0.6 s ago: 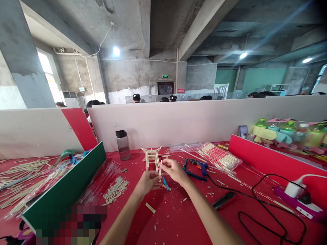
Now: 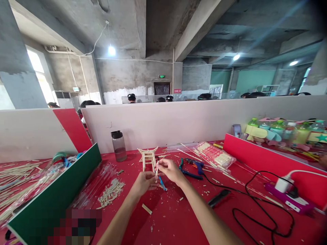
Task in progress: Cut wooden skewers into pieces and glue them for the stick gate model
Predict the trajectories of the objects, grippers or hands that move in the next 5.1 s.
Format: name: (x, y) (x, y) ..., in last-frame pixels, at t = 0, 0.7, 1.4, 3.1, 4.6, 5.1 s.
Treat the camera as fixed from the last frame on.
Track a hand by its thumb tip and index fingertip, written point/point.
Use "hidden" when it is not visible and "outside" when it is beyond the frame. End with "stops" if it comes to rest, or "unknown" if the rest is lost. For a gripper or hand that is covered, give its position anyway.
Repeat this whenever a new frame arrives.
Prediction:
large blue-handled cutters: (189, 174) (179, 179) (176, 173) (170, 177) stops
right hand: (156, 165)/(157, 167) (172, 172)/(179, 163) (172, 173)/(170, 169) (169, 180)/(168, 181) stops

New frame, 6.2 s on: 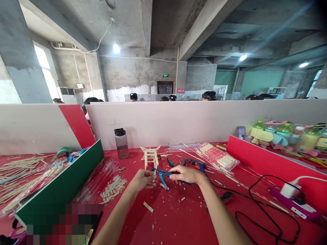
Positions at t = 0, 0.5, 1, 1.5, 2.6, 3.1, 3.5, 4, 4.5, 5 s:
large blue-handled cutters: (171, 174) (169, 170) (166, 173) (169, 176) (168, 177) (175, 171) (182, 175) (184, 180) (190, 182) (190, 182)
short wooden stick: (155, 174) (150, 182) (147, 190) (147, 190) (147, 190) (147, 190) (147, 190) (147, 190) (152, 185) (157, 179)
short wooden stick: hidden (154, 171) (156, 175) (154, 176) (153, 177) (157, 167) hidden hidden hidden (160, 178)
left hand: (160, 176)/(156, 180) (151, 184)/(147, 188) (150, 171)/(152, 162) (158, 181)/(160, 172) (159, 182)/(159, 172) (154, 175)/(156, 172) (140, 185)/(149, 182) (146, 188)/(147, 187) (147, 188)/(148, 188) (159, 180)/(159, 182)
right hand: (169, 178)/(169, 180) (170, 171)/(168, 174) (170, 173)/(169, 174) (165, 177)/(170, 179) (168, 172)/(172, 182) (171, 172)/(176, 176) (179, 182)/(182, 173) (174, 179)/(177, 172) (167, 177)/(167, 177) (162, 179)/(158, 177)

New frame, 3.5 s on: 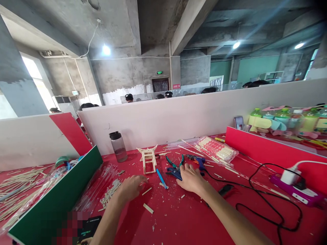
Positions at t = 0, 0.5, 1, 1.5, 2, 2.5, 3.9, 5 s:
large blue-handled cutters: (176, 175) (178, 180) (182, 185) stops
short wooden stick: (147, 191) (147, 191) (151, 186) (155, 180) (157, 184) (156, 182) (162, 176) (162, 180)
left hand: (140, 188)/(148, 183) (145, 190)/(147, 188) (146, 190)/(148, 190) (157, 181)/(157, 183) (158, 186)/(158, 181) (156, 187)/(159, 179) (155, 184)/(155, 186) unknown
right hand: (179, 180)/(182, 171) (174, 178)/(176, 170) (165, 177)/(165, 176) (160, 179)/(156, 178) (160, 181)/(157, 183) (160, 182)/(156, 183) (163, 171)/(164, 172) (162, 175)/(162, 176)

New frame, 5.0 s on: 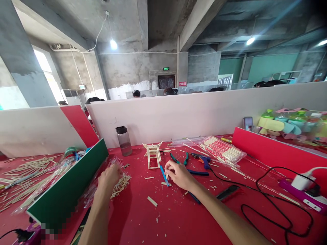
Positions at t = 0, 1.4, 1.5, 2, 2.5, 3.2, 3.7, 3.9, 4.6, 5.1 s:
short wooden stick: (167, 175) (164, 173) (164, 173) (164, 173) (165, 173) (165, 172) (156, 172) (153, 177) (159, 183) (157, 184)
short wooden stick: (168, 176) (165, 173) (165, 173) (165, 173) (166, 173) (165, 172) (157, 172) (154, 177) (160, 183) (158, 184)
right hand: (167, 170)/(167, 171) (164, 169)/(166, 163) (164, 170)/(166, 164) (164, 170)/(166, 163) (164, 172)/(166, 165) (164, 171)/(166, 164) (164, 173)/(165, 170) (165, 181)/(165, 178) (167, 179)/(166, 176) (176, 162)/(174, 161)

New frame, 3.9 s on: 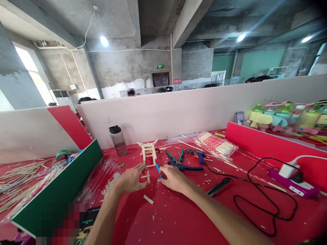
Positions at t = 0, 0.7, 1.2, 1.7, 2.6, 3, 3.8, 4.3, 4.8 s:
short wooden stick: (148, 176) (154, 181) (153, 183) stops
short wooden stick: (149, 176) (155, 181) stops
long wooden skewer: hidden hidden hidden hidden hidden hidden (181, 131) (157, 176) (157, 179)
long wooden skewer: hidden hidden hidden hidden hidden hidden (180, 132) (155, 177) (155, 180)
clear plastic skewer wrapper: hidden hidden hidden hidden hidden hidden (183, 133) (157, 180) (157, 183)
left hand: (146, 181)/(146, 172) (153, 188)/(154, 178) (154, 189)/(155, 180) (151, 191)/(154, 179) (150, 186)/(154, 189) (156, 181)/(157, 180) (155, 170)/(156, 174) (155, 165)/(157, 166) (154, 163)/(156, 165)
right hand: (161, 179)/(161, 177) (163, 176)/(162, 174) (172, 160)/(170, 159) (179, 156)/(177, 156) (175, 160)/(173, 161) (191, 144)/(188, 144) (185, 135)/(183, 136) (155, 177)/(156, 178) (154, 180)/(160, 184)

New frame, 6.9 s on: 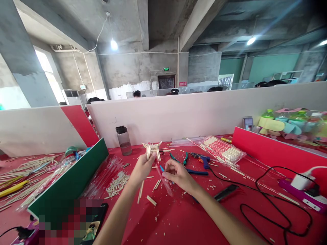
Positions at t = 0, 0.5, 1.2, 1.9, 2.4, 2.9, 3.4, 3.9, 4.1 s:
short wooden stick: (156, 184) (156, 184) (156, 184) (156, 184) (156, 184) (156, 184) (155, 185) (156, 170) (158, 166)
long wooden skewer: (145, 171) (88, 169) (153, 168) (160, 171) (164, 163) (166, 162) (171, 170) (168, 170) (170, 163)
long wooden skewer: (143, 172) (85, 166) (153, 167) (152, 174) (142, 182) (135, 187) (134, 192) (134, 198) (134, 198)
left hand: (157, 152)/(155, 163) (111, 163)/(110, 161) (161, 146)/(161, 157) (153, 149)/(158, 158) unknown
right hand: (163, 174)/(167, 170) (163, 174)/(164, 174) (160, 181)/(156, 178) (159, 180)/(162, 181) (163, 172)/(164, 166) (166, 171)/(165, 156) (171, 163)/(168, 166) (165, 175)/(169, 179) (167, 167)/(166, 166)

